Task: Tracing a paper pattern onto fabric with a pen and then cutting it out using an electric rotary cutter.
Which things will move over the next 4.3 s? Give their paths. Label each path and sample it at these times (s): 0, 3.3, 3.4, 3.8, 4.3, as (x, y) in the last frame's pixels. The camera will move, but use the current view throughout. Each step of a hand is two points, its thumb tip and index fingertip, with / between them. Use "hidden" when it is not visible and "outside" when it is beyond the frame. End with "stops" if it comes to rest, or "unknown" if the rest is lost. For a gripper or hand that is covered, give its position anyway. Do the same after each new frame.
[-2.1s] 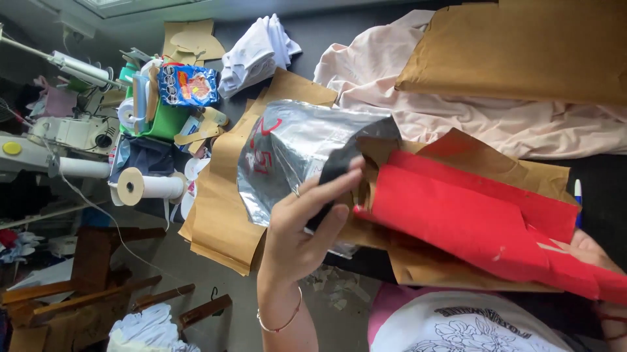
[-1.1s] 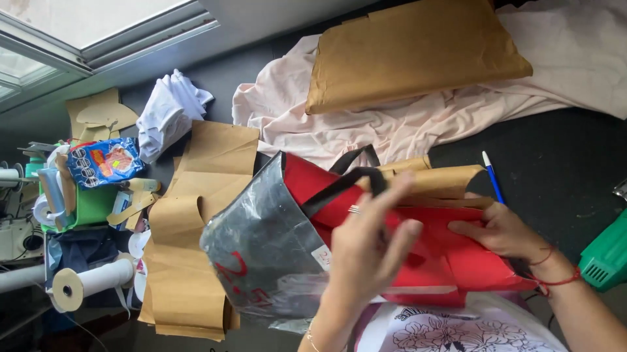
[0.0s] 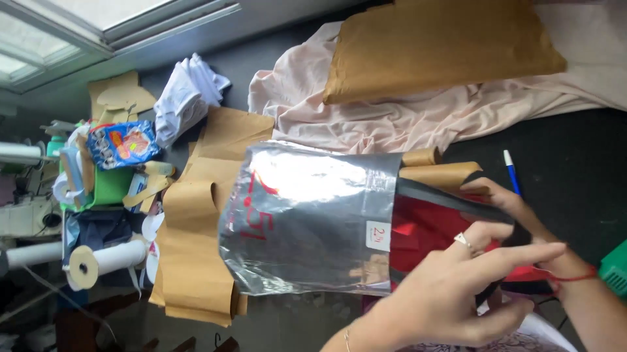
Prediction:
silver tote bag with red numbers: (309, 220) outside outside outside outside
bundle of red and brown paper patterns: (436, 215) outside outside hidden hidden
large folded brown paper bundle: (441, 51) outside outside outside outside
left hand: (506, 302)/(543, 244) outside outside outside unknown
right hand: (464, 213)/(457, 192) outside outside outside outside

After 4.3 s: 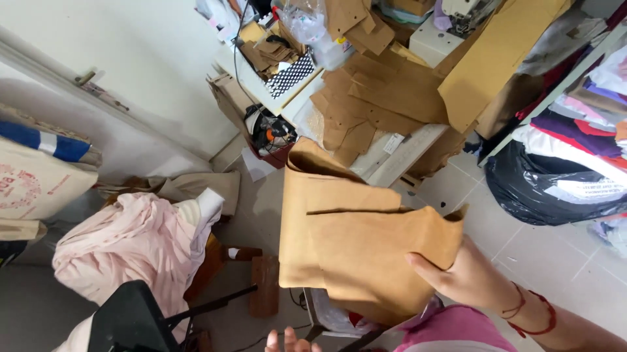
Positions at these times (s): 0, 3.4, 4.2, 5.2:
silver tote bag with red numbers: (343, 318) outside stops

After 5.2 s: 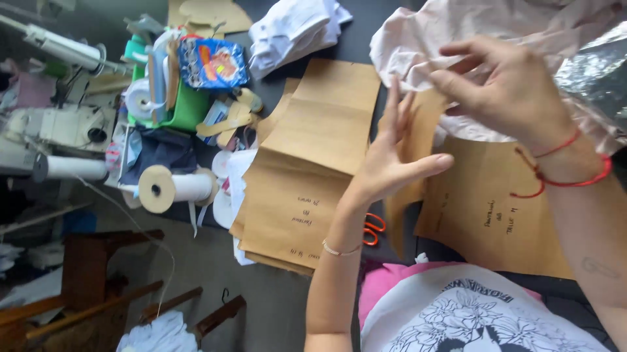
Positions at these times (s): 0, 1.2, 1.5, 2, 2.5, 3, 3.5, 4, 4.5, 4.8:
silver tote bag with red numbers: (596, 78) (596, 78) (596, 78) (584, 62) (567, 71) (574, 78) (561, 72) (559, 54) (569, 43) (598, 76)
brown paper pattern piece marked 36 meses: (416, 147) outside outside outside outside outside outside outside outside outside
left hand: (448, 158)/(395, 74) outside outside outside outside outside outside outside outside unknown
right hand: (444, 79)/(439, 53) outside outside outside outside outside outside outside outside outside

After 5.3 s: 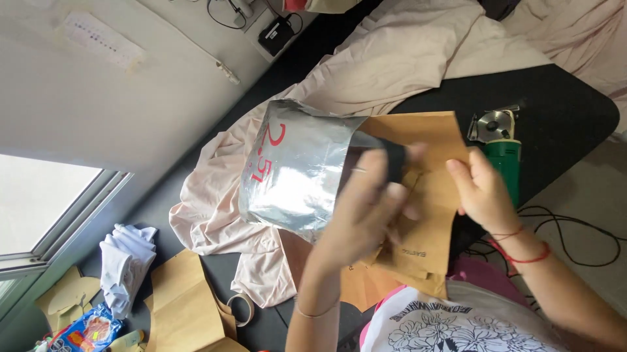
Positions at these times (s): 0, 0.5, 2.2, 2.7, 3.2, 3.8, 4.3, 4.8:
silver tote bag with red numbers: (299, 171) (255, 247) hidden outside hidden hidden hidden hidden
large folded brown paper bundle: (411, 200) (360, 280) hidden hidden hidden hidden hidden hidden
brown paper pattern piece marked talle 4: (358, 284) (358, 284) (358, 284) (358, 284) (332, 249) (239, 292) outside outside
pale pink fabric: (225, 191) (225, 191) (225, 191) (225, 191) (225, 191) (225, 191) (225, 191) (242, 203)
left hand: (398, 186)/(410, 157) (324, 196)/(323, 135) unknown
right hand: (455, 163)/(455, 167) (375, 211)/(361, 197) unknown

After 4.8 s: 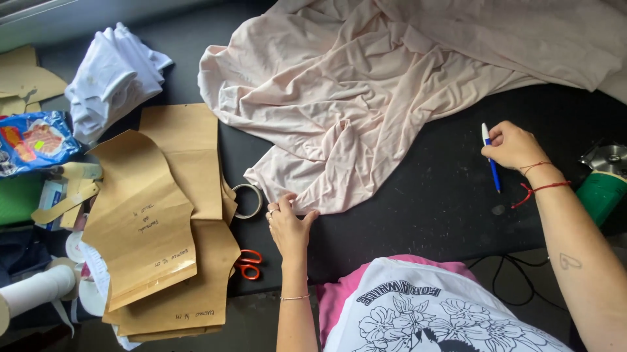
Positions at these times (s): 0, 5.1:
blue pen with white cap: (491, 158) (525, 201)
pale pink fabric: (362, 83) (388, 171)
left hand: (316, 215)/(294, 200) (287, 241)/(268, 229)
right hand: (490, 150)/(490, 139) (505, 212)/(509, 204)

